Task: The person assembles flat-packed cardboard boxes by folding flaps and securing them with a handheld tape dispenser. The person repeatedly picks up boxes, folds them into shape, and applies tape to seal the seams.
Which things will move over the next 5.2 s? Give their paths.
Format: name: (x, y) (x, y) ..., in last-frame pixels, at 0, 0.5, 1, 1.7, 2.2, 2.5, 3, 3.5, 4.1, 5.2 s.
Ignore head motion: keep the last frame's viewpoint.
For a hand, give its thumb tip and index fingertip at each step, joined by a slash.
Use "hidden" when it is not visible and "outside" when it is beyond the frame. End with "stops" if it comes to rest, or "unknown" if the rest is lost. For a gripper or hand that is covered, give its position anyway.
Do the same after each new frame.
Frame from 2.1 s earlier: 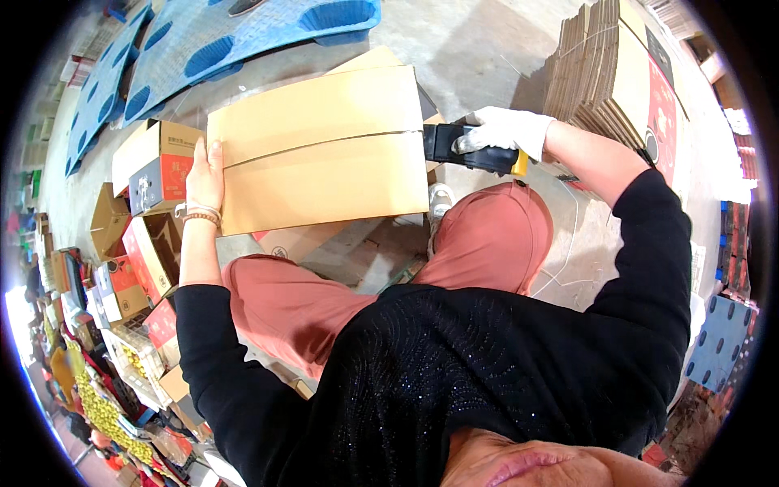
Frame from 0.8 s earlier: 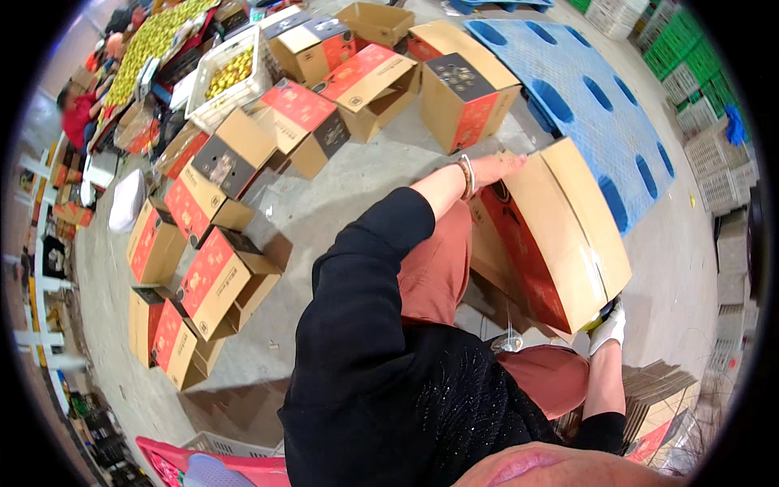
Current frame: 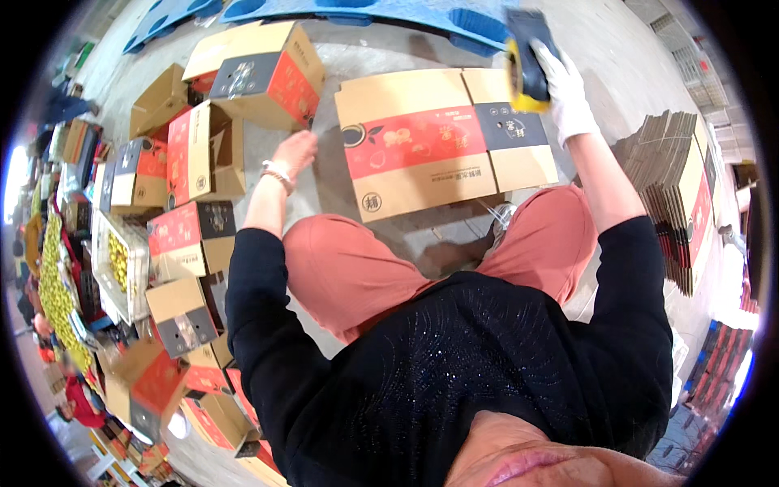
black and yellow tape dispenser: (527, 61) (596, 131) (604, 95) (590, 95) (586, 85) (582, 76) (577, 80) (576, 78) (578, 63) (562, 46)
cardboard box with red and black print: (441, 140) (463, 117) (466, 123) (465, 127) (462, 125) (461, 128) (467, 114) (508, 122) (507, 132) (498, 101)
left hand: (310, 136)/(307, 132) (342, 103)/(341, 99) (301, 97)/(306, 87) (333, 122)/(338, 111) (343, 109)/(339, 110) (329, 100)/(327, 115) (328, 112)/(321, 107) (334, 115)/(321, 112) (417, 125)/(413, 105) (404, 21)/(390, 17)
right hand: (543, 49)/(537, 44) (605, 118)/(602, 120) (604, 111)/(604, 106) (606, 93)/(592, 92) (593, 91)/(584, 89) (590, 87)/(581, 83) (586, 94)/(580, 89) (583, 84)/(580, 76) (588, 75)/(582, 69) (563, 51)/(558, 47)

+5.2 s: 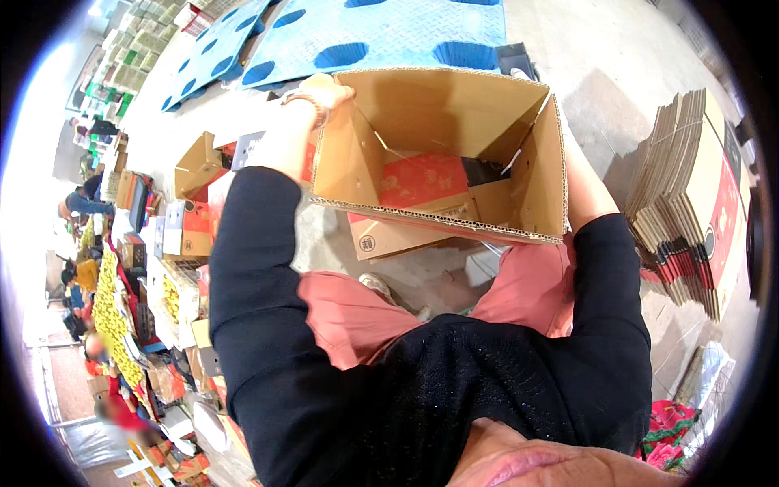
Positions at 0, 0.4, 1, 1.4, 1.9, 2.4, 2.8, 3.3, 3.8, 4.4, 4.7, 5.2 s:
black and yellow tape dispenser: (516, 61) (545, 51) (385, 61) (361, 114) (369, 112) (410, 15) (439, 70) (424, 78) (430, 134) (440, 135) stops
cardboard box with red and black print: (441, 152) (451, 152) (449, 178) (443, 167) (448, 166) (439, 154) (429, 180) (442, 172) (438, 191) stops
left hand: (347, 95)/(340, 91) (346, 148)/(351, 114) (414, 162)/(392, 144) (384, 213)/(382, 190) (404, 196)/(365, 187) (411, 170)/(359, 130) (383, 148)/(338, 124) (373, 145)/(356, 135) (340, 109)/(370, 117) (368, 98)/(385, 111) (357, 108)/(372, 118) (352, 97)/(361, 110)
right hand: (516, 66)/(514, 62) (547, 59)/(552, 54) (409, 67)/(403, 32) (373, 112)/(359, 88) (377, 111)/(363, 88) outside (449, 59)/(442, 44) (426, 61)/(417, 51) (436, 124)/(422, 118) (455, 134)/(433, 117) stops

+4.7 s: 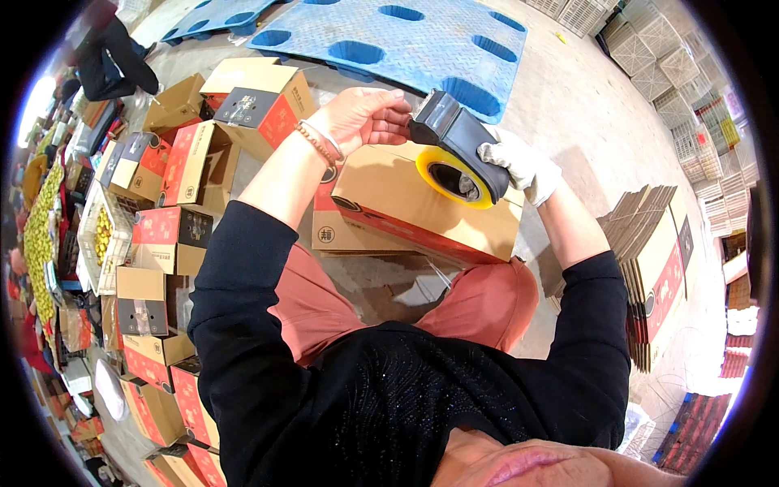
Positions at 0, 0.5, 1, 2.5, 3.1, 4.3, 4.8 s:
black and yellow tape dispenser: (458, 149) (458, 149) (458, 149) (457, 154) (462, 147) (439, 146) (439, 143)
cardboard box with red and black print: (426, 205) (426, 205) (426, 205) (426, 205) (426, 205) (426, 205) (428, 188)
left hand: (402, 95)/(406, 110) (398, 84)/(399, 99) (418, 98)/(415, 107) (420, 100)/(408, 110) (395, 86)/(393, 77) (355, 150)/(355, 148) (374, 133)/(364, 136)
right hand: (477, 151)/(453, 133) (478, 155)/(455, 132) (477, 158)/(455, 135) (477, 163)/(454, 140) (487, 155)/(463, 135) (435, 135)/(439, 140) (439, 133)/(430, 135)

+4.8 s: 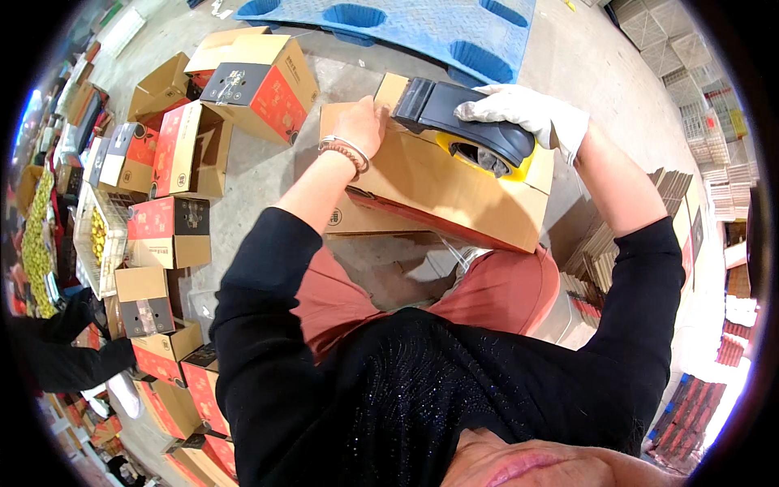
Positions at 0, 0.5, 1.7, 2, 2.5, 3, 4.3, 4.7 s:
black and yellow tape dispenser: (466, 125) (473, 125) (636, 249) (608, 240) (572, 231) (565, 232) (192, 69) (438, 89)
cardboard box with red and black print: (448, 170) (451, 178) (457, 165) (454, 163) (487, 169) (454, 162) (124, 172) (127, 210)
left hand: (383, 107)/(370, 110) (382, 117)/(364, 115) (374, 109)/(355, 115) (367, 110)/(352, 120) (431, 140)/(444, 127) (533, 229)/(530, 206) (94, 237)/(68, 248) (230, 165)/(219, 149)
right hand: (468, 115)/(454, 114) (467, 101)/(454, 117) (651, 256)/(634, 225) (614, 244)/(602, 221) (558, 219)/(551, 218) (550, 223)/(548, 224) (180, 43)/(185, 34) (459, 65)/(454, 57)

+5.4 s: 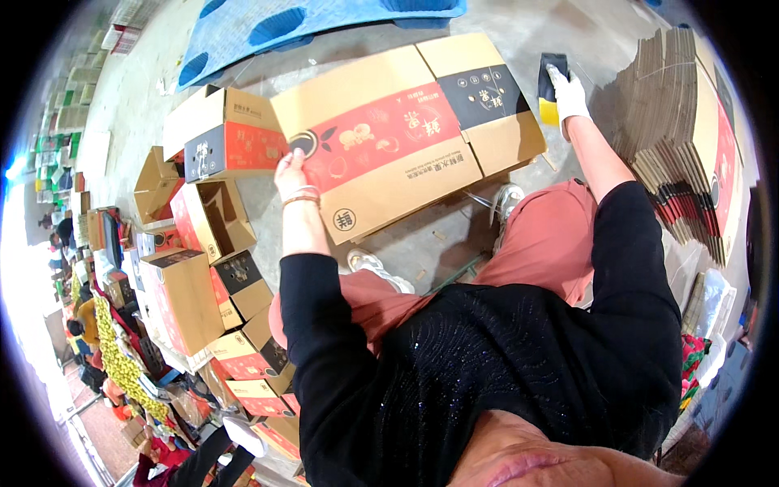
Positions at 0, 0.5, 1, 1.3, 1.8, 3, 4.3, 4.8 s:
black and yellow tape dispenser: (553, 88) (521, 47) (532, 36) (524, 38) (515, 31) (230, 55) (330, 26) (319, 46)
cardboard box with red and black print: (408, 134) (382, 164) (393, 171) (409, 173) (422, 198) (392, 135) (373, 150) (393, 141)
left hand: (298, 150)/(295, 150) (206, 204)/(201, 197) (245, 236)/(223, 217) (248, 232)/(254, 230) (284, 268)/(281, 248) (344, 134)/(319, 115) (309, 119)/(260, 117) (310, 116)/(293, 128)
right hand: (551, 66)/(556, 68) (521, 30)/(524, 26) (537, 15)/(530, 20) (526, 21)/(522, 22) (512, 11)/(514, 6) (247, 69)/(238, 17) (322, 12)/outside (321, 41)/(306, 27)

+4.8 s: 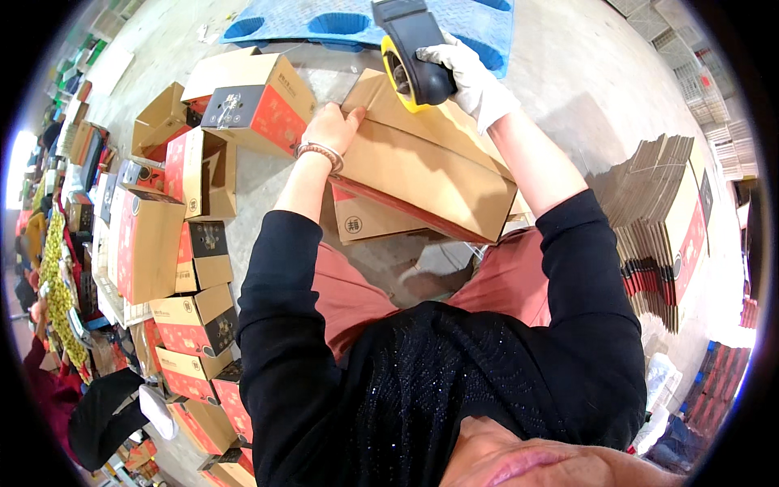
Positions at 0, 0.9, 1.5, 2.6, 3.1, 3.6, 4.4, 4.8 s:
black and yellow tape dispenser: (414, 55) (431, 120) (449, 132) (438, 129) (600, 194) (577, 226) (559, 217) (548, 167)
cardboard box with red and black print: (424, 158) (417, 178) (417, 178) (428, 159) (462, 162) (467, 160) (417, 161) (414, 157)
left hand: (361, 109)/(337, 114) (375, 72)/(382, 73) (312, 104)/(310, 99) (371, 102)/(352, 107) (360, 97)/(346, 103) (353, 98)/(344, 104) (519, 222)/(520, 208) (531, 207)/(531, 195)
right hand: (421, 52)/(409, 35) (435, 120)/(421, 99) (445, 121)/(436, 121) (421, 119)/(422, 136) (615, 195)/(586, 172) (586, 231)/(570, 214) (543, 205)/(536, 199) (543, 154)/(549, 142)

